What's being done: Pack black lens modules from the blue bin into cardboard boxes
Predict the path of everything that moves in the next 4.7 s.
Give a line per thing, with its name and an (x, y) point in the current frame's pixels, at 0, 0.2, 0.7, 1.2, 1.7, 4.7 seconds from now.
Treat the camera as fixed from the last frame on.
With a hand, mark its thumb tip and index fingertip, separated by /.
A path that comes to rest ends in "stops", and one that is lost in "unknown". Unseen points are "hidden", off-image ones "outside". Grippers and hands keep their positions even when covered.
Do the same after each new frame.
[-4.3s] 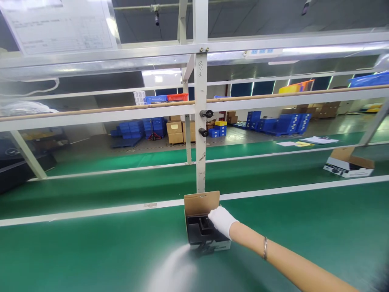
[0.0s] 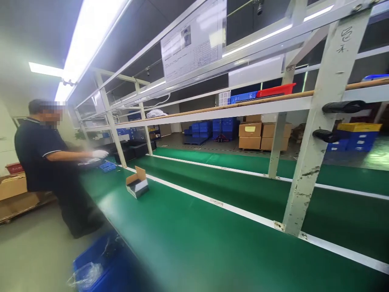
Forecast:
open cardboard box with black tray: (137, 183) (137, 183) (184, 202) (296, 246) (296, 243) (296, 265)
black lens module with cable: hidden hidden outside (368, 215) (331, 139) (300, 266)

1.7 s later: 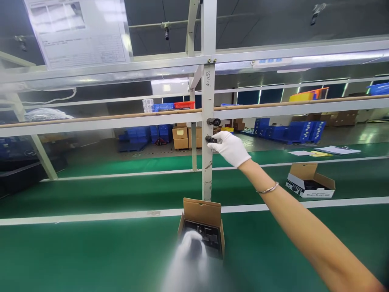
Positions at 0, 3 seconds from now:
open cardboard box with black tray: (202, 230) (209, 237)
black lens module with cable: (211, 140) (211, 236)
left hand: (194, 224)/(201, 233) (183, 269)/(183, 253)
right hand: (209, 144)/(212, 139) (222, 237)/(216, 230)

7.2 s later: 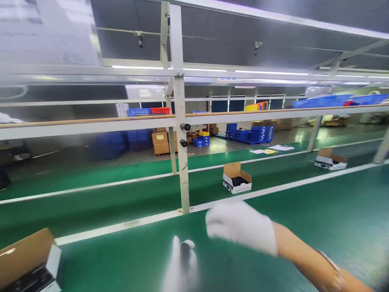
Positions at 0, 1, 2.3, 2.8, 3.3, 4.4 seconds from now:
open cardboard box with black tray: (29, 264) (29, 264) (29, 264) (29, 264) (29, 264) (173, 235)
black lens module with cable: hidden (167, 253) (187, 234) (174, 238) (172, 244) (177, 237)
left hand: (181, 236)/(195, 247) (159, 231)/(173, 238) unknown

